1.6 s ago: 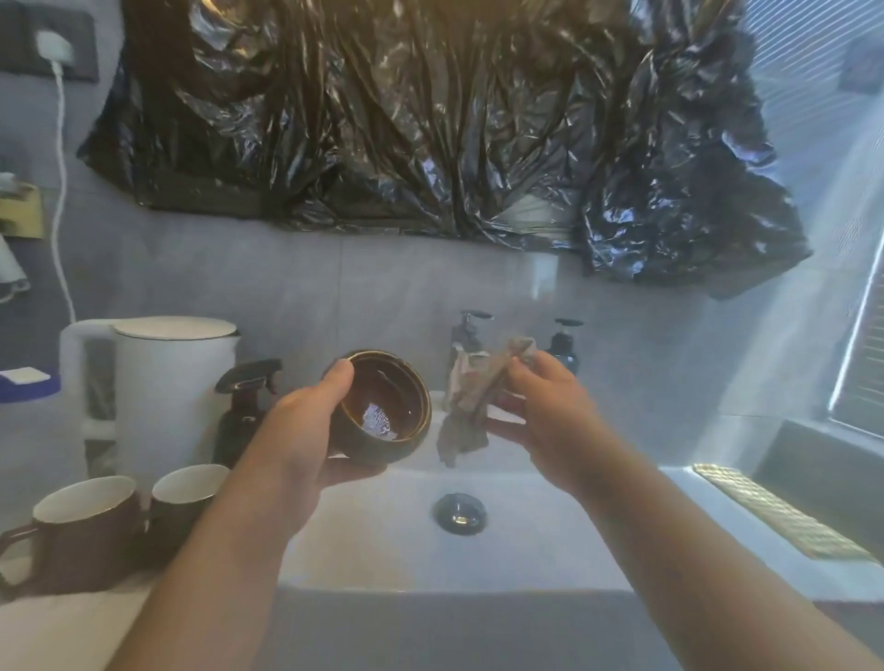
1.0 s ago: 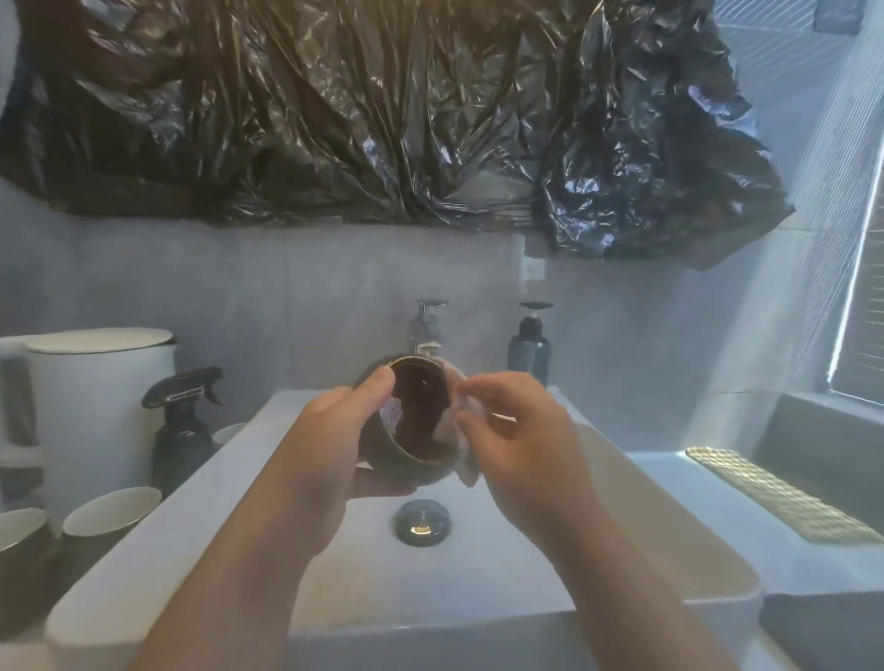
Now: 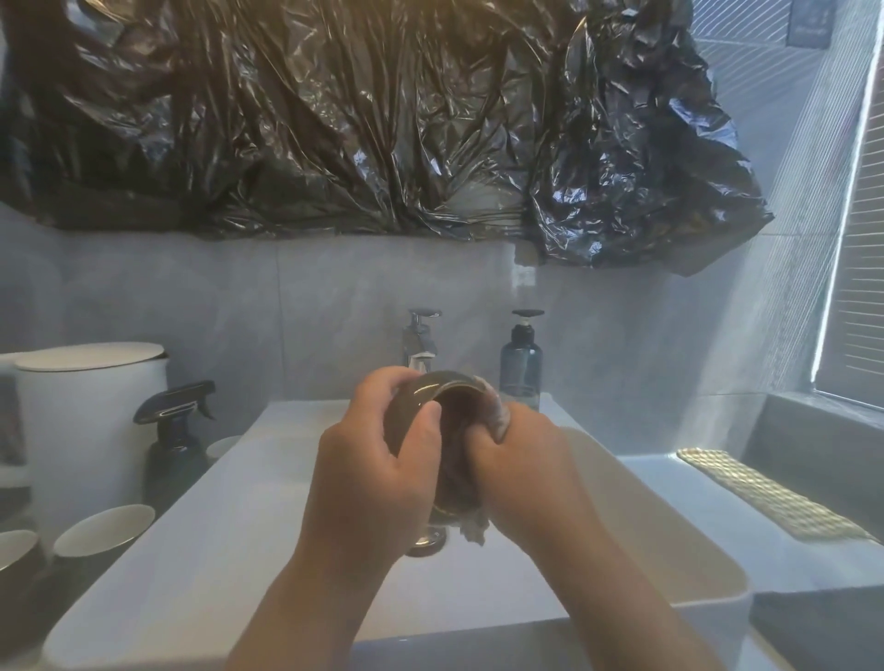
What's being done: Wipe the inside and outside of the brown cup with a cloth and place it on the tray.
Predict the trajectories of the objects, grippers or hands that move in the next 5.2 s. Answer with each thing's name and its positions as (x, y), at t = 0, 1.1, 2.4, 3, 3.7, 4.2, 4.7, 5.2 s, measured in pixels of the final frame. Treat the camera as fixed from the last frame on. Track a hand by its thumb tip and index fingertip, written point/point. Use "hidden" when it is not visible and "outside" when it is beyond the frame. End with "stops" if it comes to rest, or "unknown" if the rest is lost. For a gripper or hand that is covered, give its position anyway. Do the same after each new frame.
brown cup with gold rim: (445, 443) (453, 477) (434, 435) (443, 480) (439, 435) (442, 471) stops
small grey cloth: (488, 419) (479, 420) (463, 444) (475, 436) (473, 432) (471, 415) stops
left hand: (430, 406)/(438, 383) (448, 417)/(463, 420) (412, 400)/(419, 386) (442, 411)/(443, 412) (420, 388)/(417, 392) (442, 408)/(444, 418) (450, 411)/(452, 421) (448, 401)/(448, 418)
right hand: (475, 417)/(472, 454) (467, 417)/(468, 421) (460, 438)/(453, 459) (454, 434)/(464, 452) (460, 426)/(451, 446) (459, 415)/(470, 434) (457, 424)/(461, 429) (458, 423)/(460, 427)

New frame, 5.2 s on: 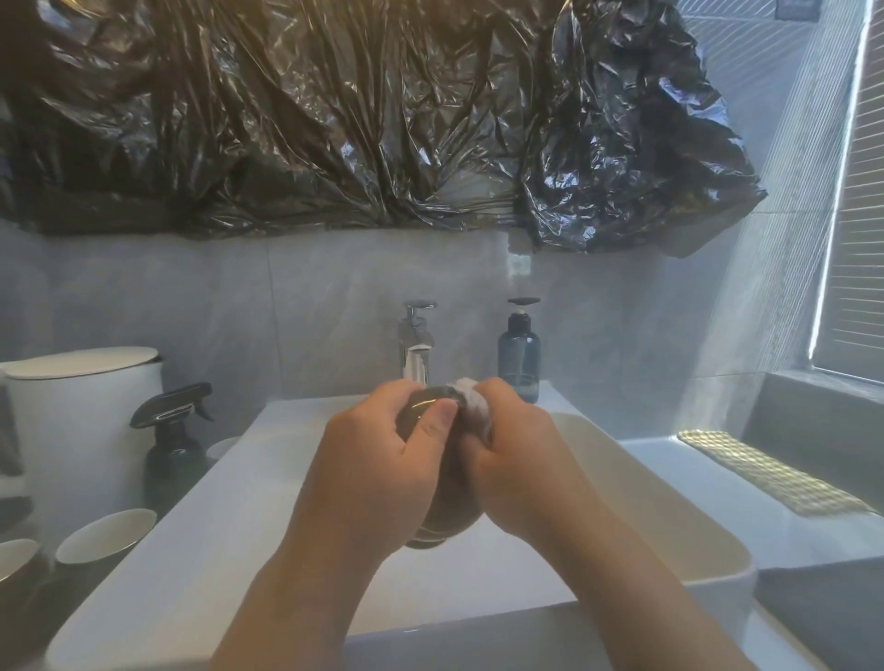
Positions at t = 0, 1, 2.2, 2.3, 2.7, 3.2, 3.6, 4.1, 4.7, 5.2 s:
brown cup with gold rim: (446, 463) (437, 422) (440, 439) (443, 463) (437, 430) (436, 419) (441, 465) (441, 455) stops
left hand: (445, 391)/(446, 407) (416, 363)/(417, 388) (431, 386)/(427, 413) (437, 399)/(432, 429) (418, 381)/(417, 405) (424, 377)/(414, 401) (436, 391)/(436, 419) (436, 390)/(434, 420) (441, 393)/(436, 427) (433, 387)/(438, 426)
right hand: (456, 413)/(458, 417) (461, 420)/(444, 434) (466, 406)/(459, 411) (460, 407)/(458, 407) (461, 418)/(439, 431) (467, 412)/(448, 429) (455, 409)/(470, 422) (463, 409)/(476, 426) (463, 409)/(470, 419) (459, 407)/(465, 421)

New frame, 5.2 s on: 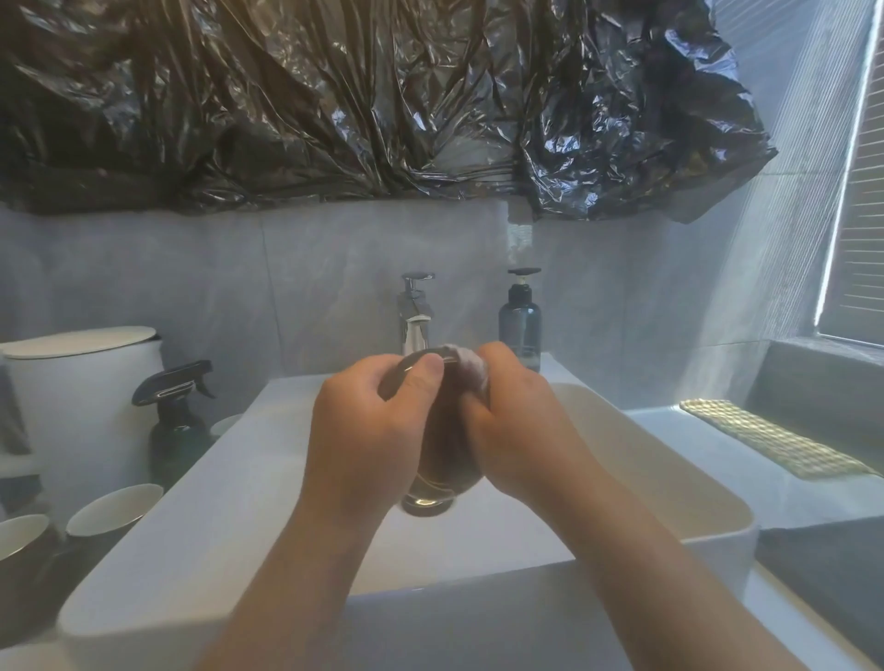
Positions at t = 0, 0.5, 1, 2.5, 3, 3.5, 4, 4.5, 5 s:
brown cup with gold rim: (441, 422) (362, 389) (411, 389) (416, 364) (355, 361) (425, 392) (401, 345) (404, 370) (423, 402)
small grey cloth: (468, 369) (435, 406) (461, 378) (425, 371) (385, 404) (459, 380) (422, 384) (475, 377) (480, 401)
left hand: (431, 351)/(437, 391) (305, 352)/(332, 352) (362, 349)/(398, 354) (428, 334)/(468, 332) (332, 343)/(413, 336) (417, 344)/(459, 330) (373, 322)/(447, 350) (347, 341)/(384, 324) (370, 350)/(423, 347)
right hand: (458, 374)/(465, 387) (429, 401)/(402, 395) (463, 323)/(410, 341) (411, 360)/(423, 295) (395, 378)/(383, 318) (433, 347)/(407, 316) (412, 399)/(399, 366) (466, 389)/(435, 333) (486, 338)/(449, 353)

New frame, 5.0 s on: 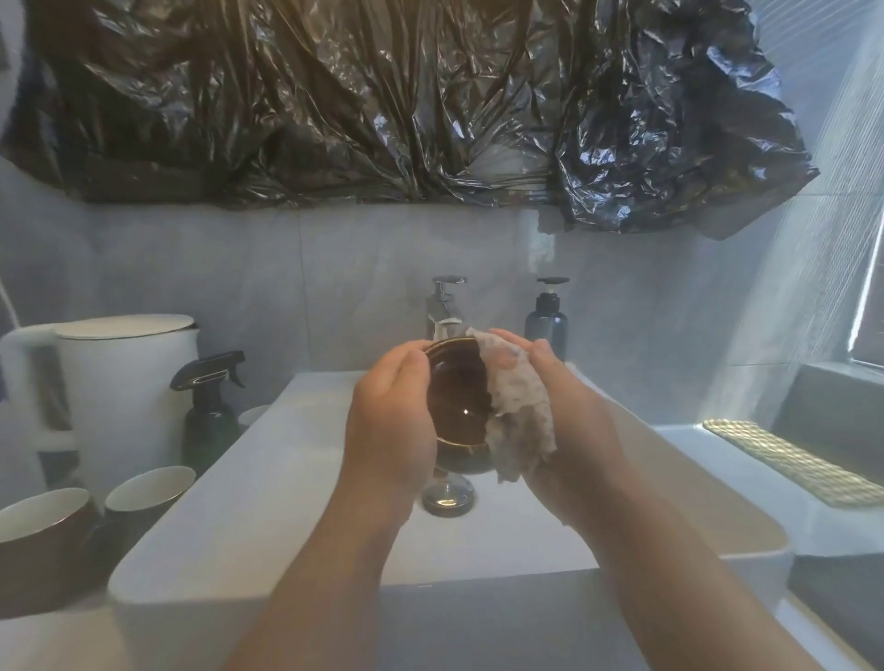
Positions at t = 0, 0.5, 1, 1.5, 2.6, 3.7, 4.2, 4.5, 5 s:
brown cup with gold rim: (460, 401) (417, 402) (408, 374) (293, 286) (262, 301) hidden hidden outside outside
small grey cloth: (515, 404) (479, 437) (486, 450) (395, 407) (340, 379) hidden hidden hidden hidden
left hand: (410, 348)/(463, 347) (361, 366)/(394, 363) (354, 406)/(376, 398) (264, 358)/(283, 351) (238, 360)/(248, 362) outside outside outside outside
right hand: (523, 342)/(488, 355) (490, 383)/(475, 406) (499, 425)/(477, 431) (410, 395)/(402, 411) (348, 405)/(339, 386) outside unknown

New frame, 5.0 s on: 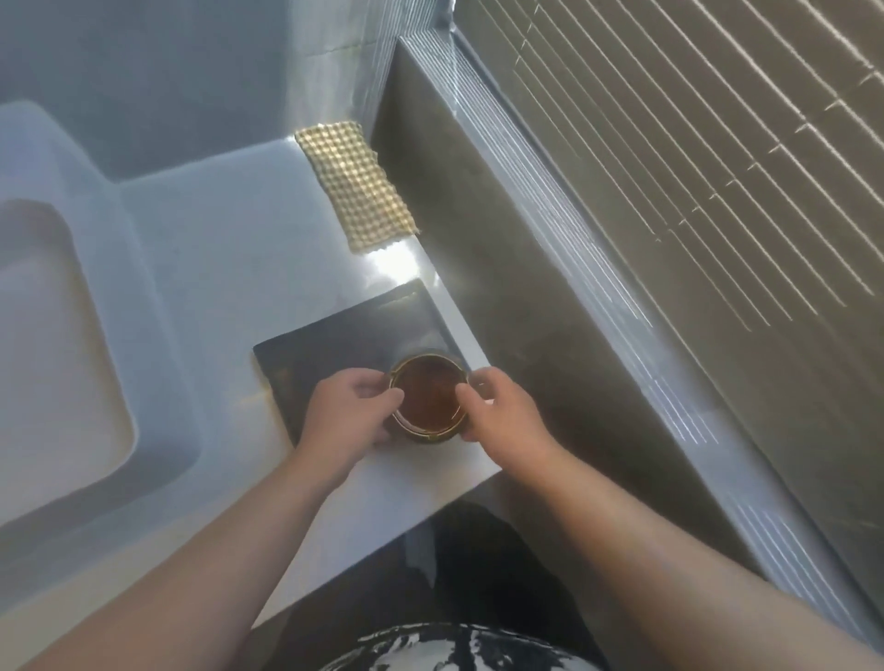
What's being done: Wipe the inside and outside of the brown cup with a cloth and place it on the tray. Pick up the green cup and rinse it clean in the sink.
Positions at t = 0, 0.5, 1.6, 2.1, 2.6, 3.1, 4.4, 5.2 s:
brown cup with gold rim: (428, 397) (416, 349) stops
left hand: (402, 389)/(396, 380) (390, 350)/(391, 353) outside outside outside unknown
right hand: (460, 381)/(463, 377) (442, 334)/(445, 338) (311, 588)/(303, 594) outside outside outside outside outside

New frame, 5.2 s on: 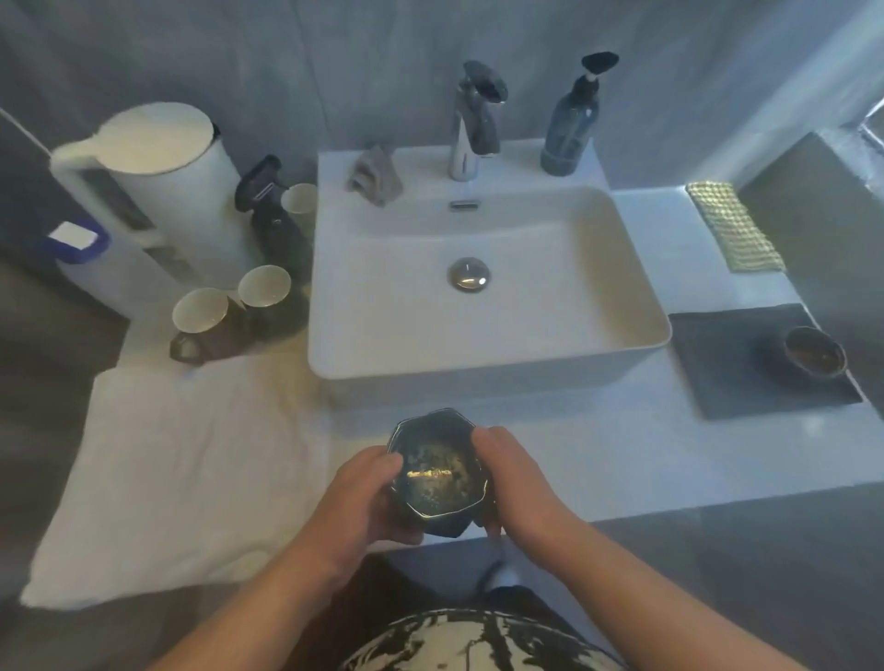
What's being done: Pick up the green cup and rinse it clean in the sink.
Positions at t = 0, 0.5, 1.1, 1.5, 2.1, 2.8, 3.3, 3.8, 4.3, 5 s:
dark green faceted cup: (439, 470) (498, 403) (468, 250) (476, 215) (473, 211) (479, 212) (490, 209) (488, 211) (481, 212) (487, 218)
left hand: (407, 465)/(418, 471) (472, 388)/(485, 397) (448, 241)/(453, 258) (453, 209)/(466, 218) (447, 202)/(459, 215) (453, 206)/(467, 216) (452, 206)/(485, 211) (448, 217)/(482, 222) (460, 189)/(463, 206) (457, 208)/(475, 205)
right hand: (470, 431)/(462, 463) (528, 369)/(509, 407) (510, 130)/(509, 106) (495, 107)/(494, 90) (495, 95)/(502, 92) (504, 100)/(505, 77) (508, 185)/(502, 207) (500, 177)/(510, 212) (503, 193)/(482, 213) (507, 199)/(490, 214)

